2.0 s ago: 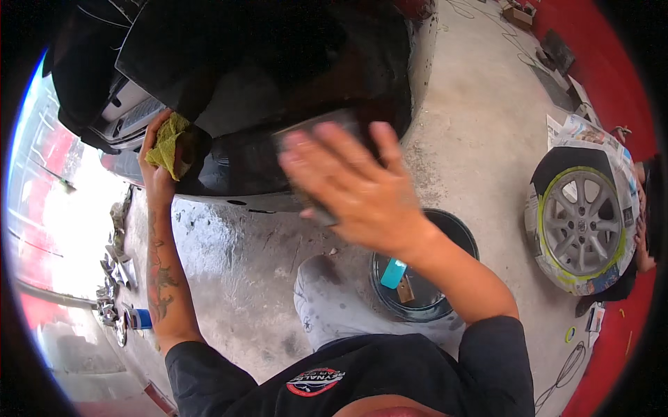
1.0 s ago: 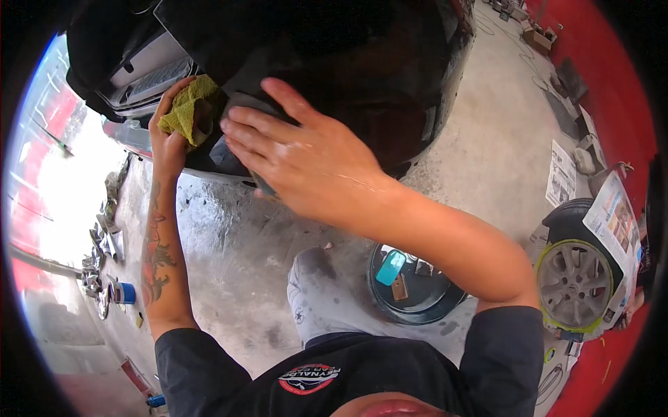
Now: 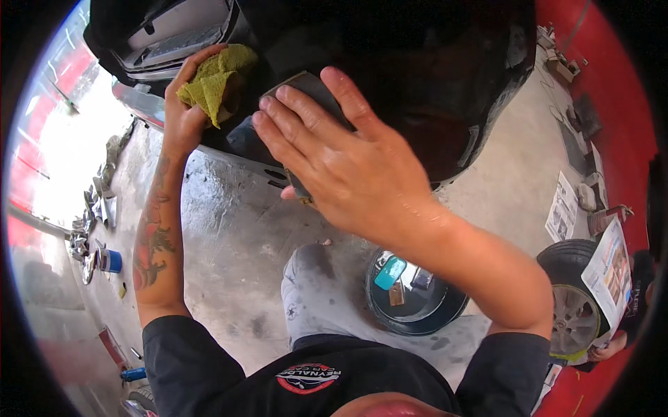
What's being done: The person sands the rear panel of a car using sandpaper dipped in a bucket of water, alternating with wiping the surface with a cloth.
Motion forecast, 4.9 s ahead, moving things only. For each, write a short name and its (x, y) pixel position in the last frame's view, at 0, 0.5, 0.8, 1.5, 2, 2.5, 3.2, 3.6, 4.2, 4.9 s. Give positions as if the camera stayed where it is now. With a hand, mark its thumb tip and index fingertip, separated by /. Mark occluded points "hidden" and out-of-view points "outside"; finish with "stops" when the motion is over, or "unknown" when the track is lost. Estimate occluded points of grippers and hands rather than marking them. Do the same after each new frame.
yellow-green cloth: (216, 79) (219, 82) (223, 83) (224, 83) (223, 81) (222, 82) (212, 85) (210, 86) (197, 89) (203, 86)
dark sandpaper pad: (305, 127) (305, 123) (333, 120) (426, 26) (496, 45) outside (480, 111) (486, 86) (496, 117) (444, 159)
left hand: (221, 86)/(223, 47) (224, 89)/(223, 47) (228, 90)/(227, 47) (235, 88)/(232, 50) (231, 90)/(230, 51) (232, 88)/(230, 52) (224, 88)/(223, 52) (218, 88)/(218, 51) (207, 81)/(207, 52) (211, 78)/(210, 47)
right hand: (307, 182)/(281, 119) (314, 183)/(280, 118) (347, 158)/(296, 97) (373, 76)/outside (420, 53)/outside (337, 42)/outside (419, 123)/(450, 58) (408, 98)/(465, 18) (439, 127)/(498, 75) (397, 183)/(435, 135)

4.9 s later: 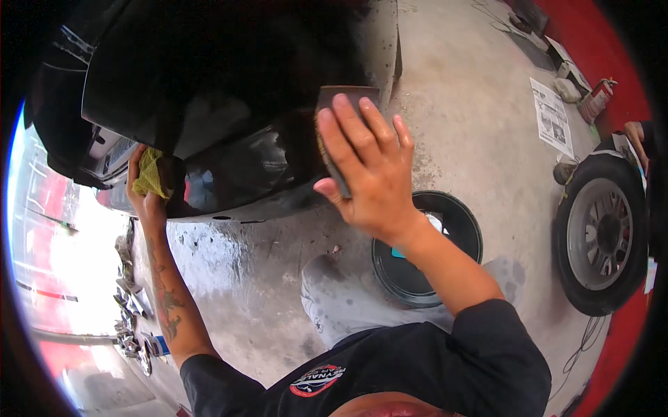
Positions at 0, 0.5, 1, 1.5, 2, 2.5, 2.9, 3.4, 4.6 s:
yellow-green cloth: (152, 173) (150, 174) (152, 175) (153, 175) (153, 172) (153, 167) (153, 168) (154, 161) (248, 232)
dark sandpaper pad: (345, 133) (348, 120) (327, 115) (280, 116) (255, 112) (421, 256) (435, 226) (460, 152) (273, 133)
left hand: (154, 165)/(144, 141) (155, 164)/(145, 142) (156, 168)/(142, 142) (161, 170)/(147, 141) (159, 169)/(148, 140) (157, 163)/(149, 135) (157, 163)/(149, 137) (156, 170)/(146, 141) (227, 252)/(225, 225)
right hand: (314, 177)/(322, 118) (331, 171)/(310, 121) (343, 160)/(292, 127) (312, 170)/(253, 130) (302, 149)/(244, 131) (414, 248)/(420, 247) (430, 249)/(428, 244) (466, 161)/(457, 137) (305, 163)/(252, 124)

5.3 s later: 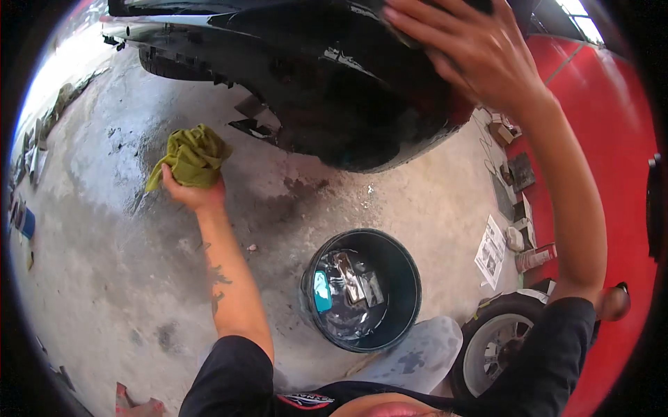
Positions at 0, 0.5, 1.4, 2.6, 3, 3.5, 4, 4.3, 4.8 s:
yellow-green cloth: (194, 156) (196, 156) (198, 158) (179, 156) (186, 155) (193, 155) (191, 157) (182, 162) (184, 161)
dark sandpaper pad: (412, 21) (376, 28) outside (469, 102) (442, 108) (331, 71) (252, 56) (431, 123) (368, 79)
left hand: (162, 162)/(179, 134) (165, 164)/(179, 135) (169, 165)/(182, 139) (151, 163)/(165, 133) (155, 162)/(171, 132) (161, 162)/(177, 131) (163, 164)/(177, 133) (155, 170)/(166, 141) (157, 169)/(169, 139)
right hand: (439, 48)/(398, 13) (383, 62)/(359, 9) (416, 13)/outside (434, 109)/(475, 82) (423, 117)/(464, 90) (333, 108)/(331, 44) (254, 68)/(259, 15) (390, 143)/(408, 86) (371, 109)/(367, 57)

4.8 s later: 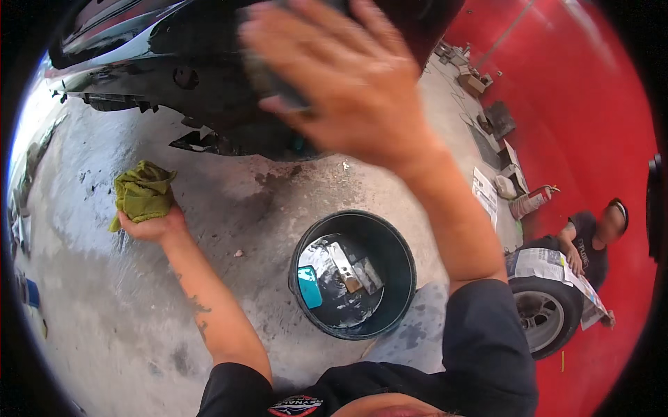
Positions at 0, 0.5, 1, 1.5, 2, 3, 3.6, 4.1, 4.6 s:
yellow-green cloth: (144, 191) (156, 188) (152, 188) (156, 187) (159, 188) (155, 189) (157, 186) (150, 189) (142, 196)
dark sandpaper pad: (284, 57) (289, 19) (425, 18) outside outside outside outside outside outside
left hand: (120, 207)/(125, 174) (130, 199)/(137, 169) (128, 198)/(133, 168) (131, 199)/(136, 172) (135, 200)/(140, 173) (133, 201)/(137, 174) (134, 199)/(137, 175) (129, 203)/(132, 179) (120, 213)/(122, 187)
right hand: (298, 89)/(276, 33) (300, 71)/(294, 4) (391, 61)/(411, 6) (386, 12)/outside unknown

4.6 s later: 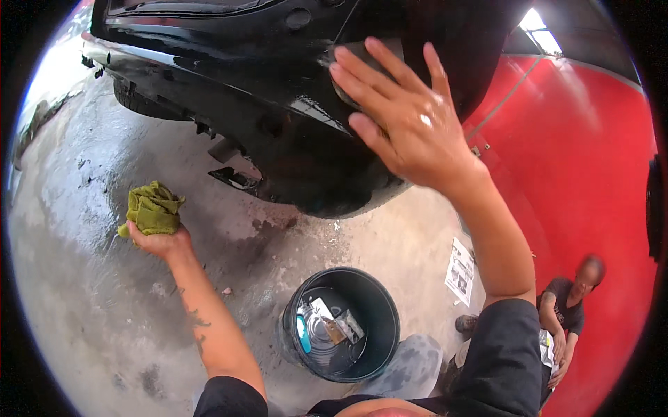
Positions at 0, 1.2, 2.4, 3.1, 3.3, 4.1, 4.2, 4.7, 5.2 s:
yellow-green cloth: (153, 208) (159, 182) (287, 355) (482, 65) (459, 59) (493, 20) (501, 11) (480, 15) hidden
dark sandpaper pad: (367, 71) (350, 185) hidden hidden hidden hidden hidden hidden hidden
left hand: (129, 217)/(135, 192) (123, 188)/(136, 154) (303, 367)/(297, 354) (478, 65)/(494, 59) (449, 65)/(468, 57) (479, 17)/(495, 31) (486, 8)/(501, 22) (483, 5)/(500, 13) (494, 7)/(519, 15)
right hand: (361, 129)/(348, 79) (333, 225)/(339, 178) (325, 316)/(315, 312) (322, 314)/(309, 309) (329, 315)/(316, 308) (336, 306)/(327, 299) (337, 304)/(330, 298) (343, 297)/(335, 283) (462, 100)/(464, 82)

